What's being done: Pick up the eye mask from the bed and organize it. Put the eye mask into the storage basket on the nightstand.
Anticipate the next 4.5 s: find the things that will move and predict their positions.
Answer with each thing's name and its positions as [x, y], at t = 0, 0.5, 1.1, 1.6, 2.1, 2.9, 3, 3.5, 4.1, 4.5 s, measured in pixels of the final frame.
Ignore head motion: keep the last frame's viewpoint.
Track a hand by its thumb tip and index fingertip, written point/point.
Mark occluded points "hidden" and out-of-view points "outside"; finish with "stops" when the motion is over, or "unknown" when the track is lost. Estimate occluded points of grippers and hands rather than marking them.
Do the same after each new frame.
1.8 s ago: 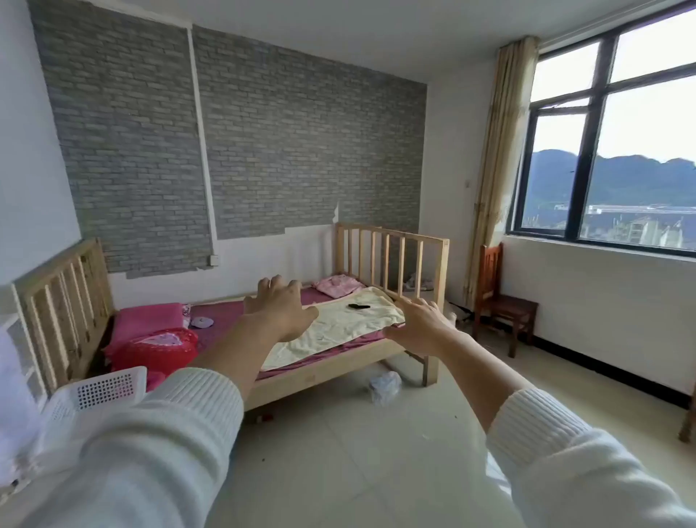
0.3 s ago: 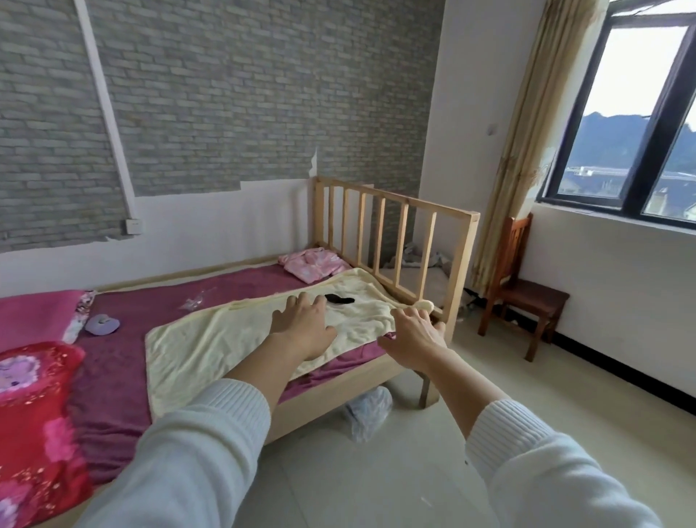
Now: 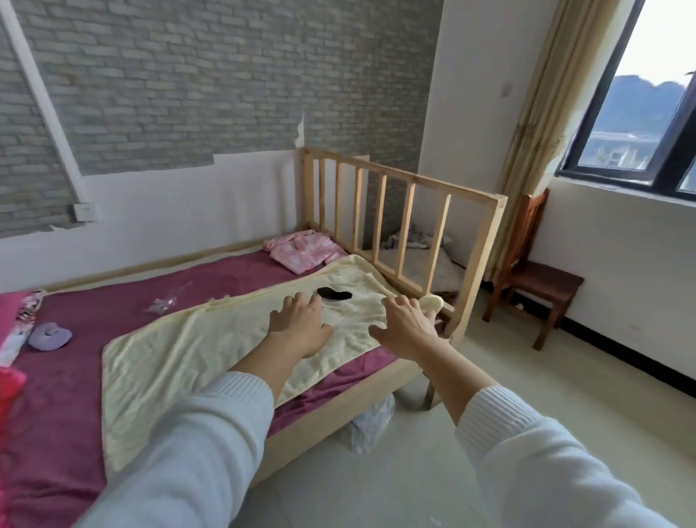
pink and black eye mask: [334, 294] [334, 294] [334, 294] [333, 293] [334, 284] [361, 280] [359, 285] [306, 323] [189, 414] [46, 507]
left hand: [329, 322]/[317, 300] [352, 276]/[343, 270] [334, 292]/[327, 294] [329, 296]/[327, 300] [328, 291]/[333, 287] [358, 267]/[359, 267] [356, 281]/[355, 284] [293, 326]/[298, 318] [171, 419]/[178, 413] [20, 510]/[14, 503]
right hand: [369, 325]/[383, 304] [377, 276]/[385, 268] [356, 287]/[359, 285] [344, 300]/[344, 291] [347, 291]/[348, 292] [357, 269]/[364, 268] [355, 268]/[362, 269] [310, 274]/[306, 281] [208, 403]/[194, 400] [98, 486]/[131, 465]

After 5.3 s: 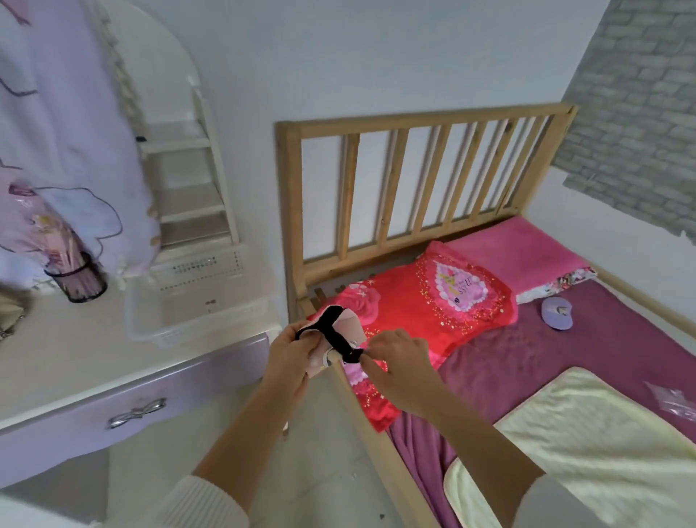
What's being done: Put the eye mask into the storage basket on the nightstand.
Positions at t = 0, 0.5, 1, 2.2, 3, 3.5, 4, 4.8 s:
pink and black eye mask: [332, 337] [247, 292] [199, 268] [239, 245] [225, 244] [222, 240] [212, 260] [186, 319]
left hand: [316, 338]/[320, 331] [243, 280]/[252, 291] [205, 262]/[201, 275] [238, 236]/[246, 234] [222, 232]/[223, 222] [215, 234]/[215, 222] [195, 257]/[202, 244] [148, 315]/[144, 293]
right hand: [365, 354]/[362, 362] [290, 274]/[296, 285] [244, 214]/[263, 229] [244, 248]/[241, 254] [236, 242]/[235, 245] [238, 245]/[235, 244] [224, 253]/[223, 256] [198, 304]/[203, 308]

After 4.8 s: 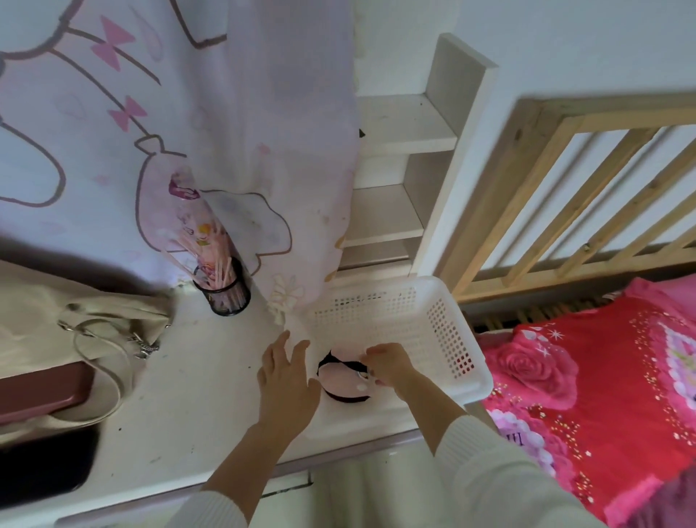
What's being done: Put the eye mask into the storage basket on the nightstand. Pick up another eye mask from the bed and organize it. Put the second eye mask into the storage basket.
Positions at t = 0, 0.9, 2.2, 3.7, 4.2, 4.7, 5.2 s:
purple eye mask: outside outside outside outside outside outside [379, 379]
left hand: [311, 379]/[305, 340] outside outside outside outside outside/[642, 512] [362, 366]/[369, 355]
right hand: [363, 361]/[365, 362] outside outside outside outside outside/[679, 505] [548, 386]/[526, 398]

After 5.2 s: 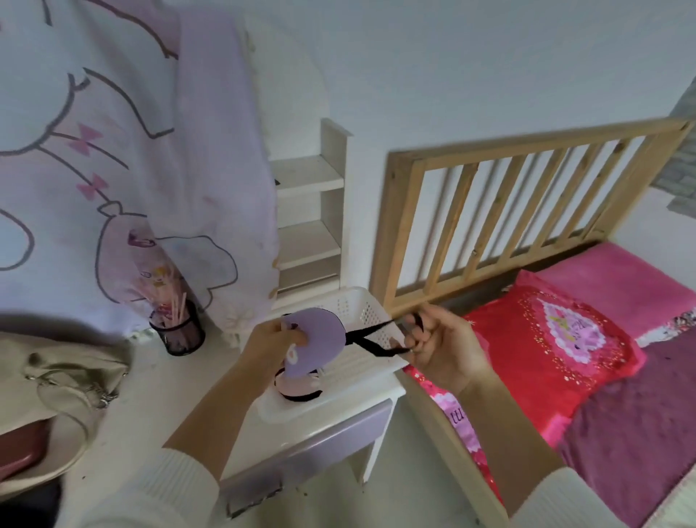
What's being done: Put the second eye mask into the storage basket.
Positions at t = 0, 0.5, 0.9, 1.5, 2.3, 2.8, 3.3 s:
purple eye mask: [313, 340] [294, 323] [327, 297] [346, 298] [340, 305] [348, 345] [343, 360]
left hand: [303, 343]/[308, 335] [280, 322]/[294, 310] [319, 310]/[328, 285] [341, 296]/[339, 266] [330, 297]/[329, 291] [304, 371]/[313, 366] [308, 378]/[308, 361]
right hand: [414, 311]/[403, 321] [363, 351]/[360, 350] [345, 311]/[347, 305] [371, 311]/[366, 316] [360, 305]/[359, 309] [360, 333]/[363, 335] [356, 347]/[363, 349]

